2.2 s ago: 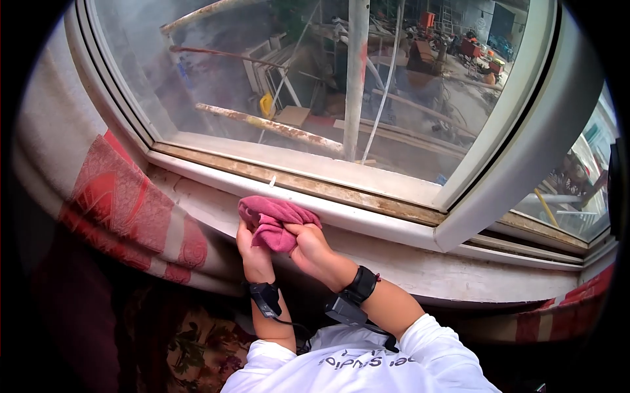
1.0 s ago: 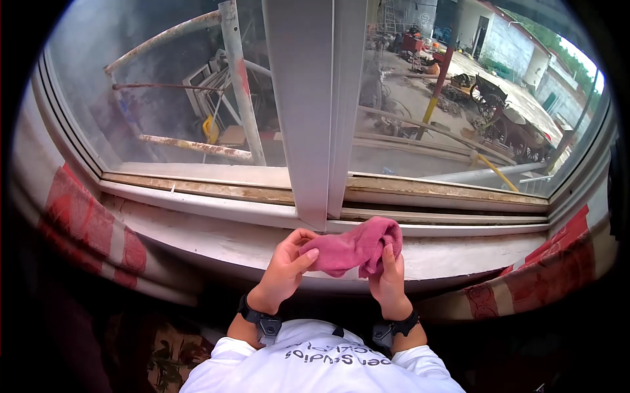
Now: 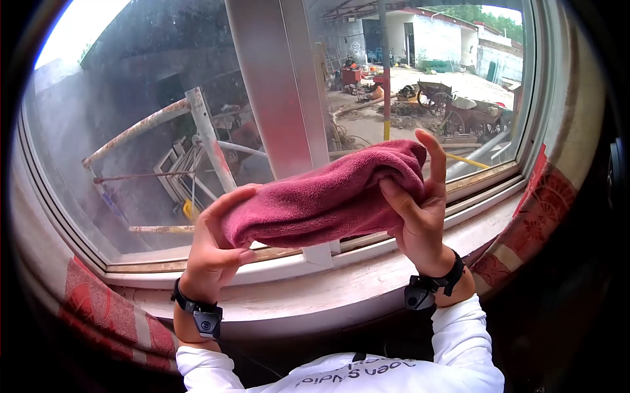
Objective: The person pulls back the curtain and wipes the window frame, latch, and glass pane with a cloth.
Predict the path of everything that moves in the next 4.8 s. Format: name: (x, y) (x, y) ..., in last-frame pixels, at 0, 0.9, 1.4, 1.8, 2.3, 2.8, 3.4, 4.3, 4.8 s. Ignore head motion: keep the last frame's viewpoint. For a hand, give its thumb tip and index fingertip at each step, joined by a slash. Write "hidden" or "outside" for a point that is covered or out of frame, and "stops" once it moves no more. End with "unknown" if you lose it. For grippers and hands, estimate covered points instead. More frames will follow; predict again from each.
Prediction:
pink cleaning cloth: (325, 199) (268, 58) (286, 112) (309, 196) (285, 112) (287, 139) (301, 184) (295, 134) (313, 208)
left hand: (256, 256)/(254, 187) (232, 96)/(245, 69) (242, 149)/(261, 123) (276, 228)/(298, 211) (240, 152)/(257, 127) (241, 177)/(260, 155) (270, 219)/(284, 203) (264, 163)/(289, 140) (289, 238)/(304, 220)
right hand: (395, 179)/(415, 134) (269, 99)/(286, 42) (284, 161)/(292, 102) (309, 227)/(311, 194) (292, 155)/(303, 104) (303, 180)/(306, 132) (318, 209)/(313, 172) (304, 173)/(305, 113) (322, 237)/(313, 205)

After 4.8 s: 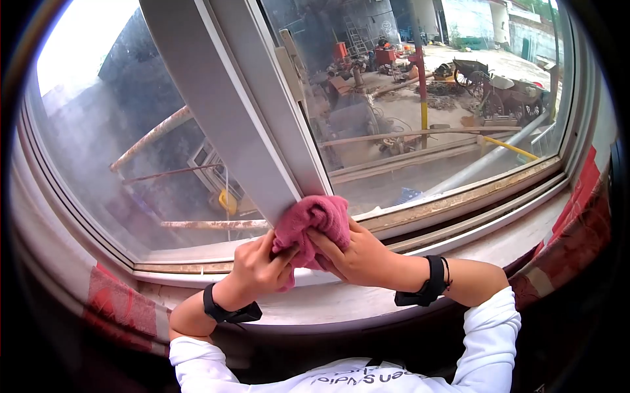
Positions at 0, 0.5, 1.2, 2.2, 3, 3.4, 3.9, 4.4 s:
pink cleaning cloth: (309, 228) (291, 151) (303, 170) (338, 258) (316, 239) (325, 271) (307, 238) (296, 248)
left hand: (284, 259)/(298, 242) (250, 201)/(278, 151) (259, 199)/(281, 152) (310, 273)/(333, 252) (287, 246)/(308, 227) (297, 277)/(321, 263) (268, 248)/(296, 231) (257, 250)/(282, 228)
right hand: (319, 260)/(304, 229) (285, 199)/(307, 111) (296, 204)/(323, 127) (332, 272)/(356, 220) (328, 239)/(336, 189) (336, 268)/(351, 231) (317, 234)/(335, 184) (297, 253)/(301, 195)

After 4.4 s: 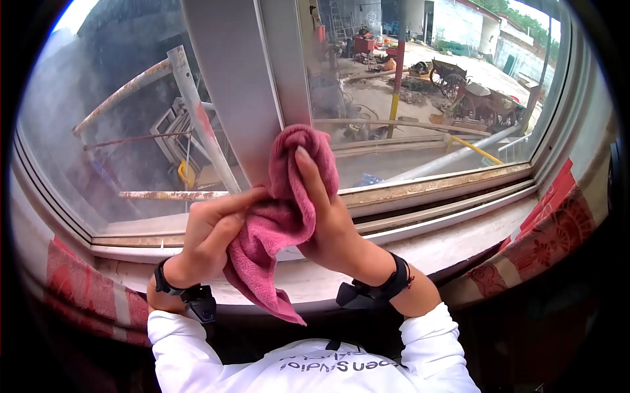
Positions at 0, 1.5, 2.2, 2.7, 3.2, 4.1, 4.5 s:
pink cleaning cloth: (283, 214) (281, 242) (160, 81) (137, 140) (111, 143) (128, 164) (98, 136)
left hand: (236, 215)/(266, 191) (252, 239)/(270, 230) (125, 136)/(112, 86) (171, 209)/(182, 167) (91, 159)/(94, 156) (141, 203)/(123, 168) (99, 167)/(83, 138)
right hand: (280, 221)/(300, 151) (291, 246)/(307, 202) unknown

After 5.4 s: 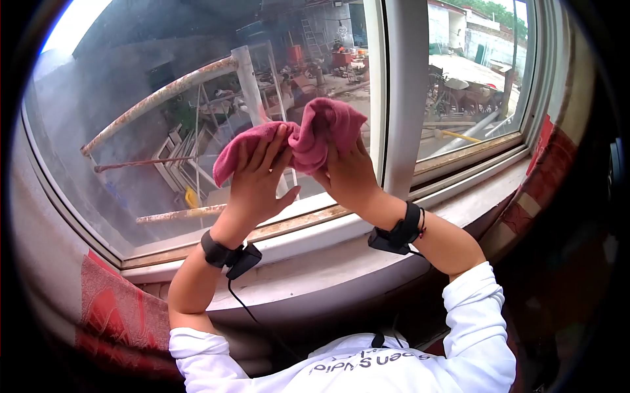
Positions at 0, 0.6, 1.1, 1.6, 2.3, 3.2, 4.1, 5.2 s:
pink cleaning cloth: (295, 140) (300, 138) (421, 206) (452, 214) (478, 207) (465, 219) (410, 219) (402, 244)
left hand: (295, 187)/(291, 145) (297, 183)/(300, 155) (369, 260)/(392, 213) (417, 259)/(416, 256) (429, 254)/(430, 217) (414, 271)/(418, 266) (378, 210)/(387, 211) (342, 211)/(368, 197)
right hand: (309, 168)/(325, 123) (318, 176)/(320, 130) (439, 239)/(455, 165) (485, 216)/(481, 168) (528, 229)/(483, 174) (503, 216)/(503, 166) (461, 257)/(449, 219) (463, 225)/(434, 217)

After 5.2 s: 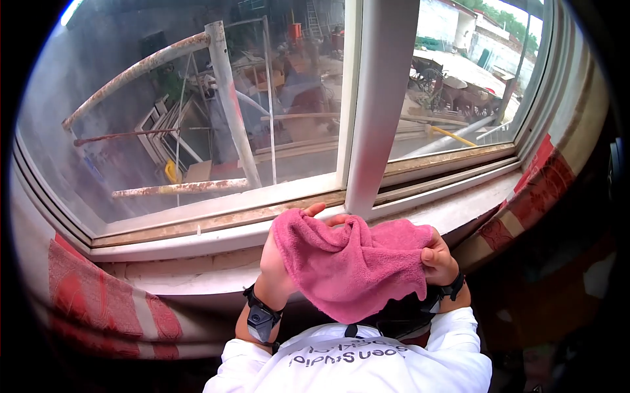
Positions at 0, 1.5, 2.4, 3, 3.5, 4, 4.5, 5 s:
pink cleaning cloth: (352, 263) (471, 235) (368, 226) (254, 201) (213, 76) (248, 168) (219, 89) (229, 38)
left hand: (291, 214)/(323, 202) (424, 226)/(432, 225) (275, 244)/(276, 249) (136, 217)/(128, 198) (176, 125)/(166, 77) (213, 200)/(207, 170) (178, 131)/(150, 95) (175, 83)/(151, 46)
right hand: (428, 254)/(395, 237) (537, 204)/(534, 191) (463, 179)/(460, 176) (414, 147)/(391, 127) (221, 88)/(251, 12) (281, 189)/(279, 153) (226, 119)/(244, 68) (234, 46)/outside

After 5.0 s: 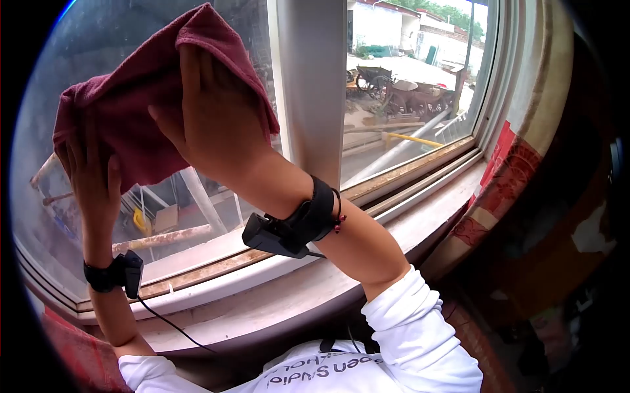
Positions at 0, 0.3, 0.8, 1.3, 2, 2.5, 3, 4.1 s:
pink cleaning cloth: (153, 103) (199, 220) (188, 223) (204, 204) (160, 184) (153, 179) (198, 182) (213, 227)
left hand: (114, 155)/(87, 118) (189, 259)/(175, 227) (187, 257)/(177, 227) (202, 246)/(192, 209) (118, 205)/(102, 175) (133, 216)/(120, 181) (172, 242)/(169, 214) (183, 274)/(163, 236)
right hand: (155, 115)/(191, 41) (216, 248)/(211, 206) (196, 261)/(185, 225) (211, 239)/(202, 202) (188, 225)/(174, 179) (165, 210)/(147, 173) (193, 197)/(196, 157) (240, 252)/(238, 200)

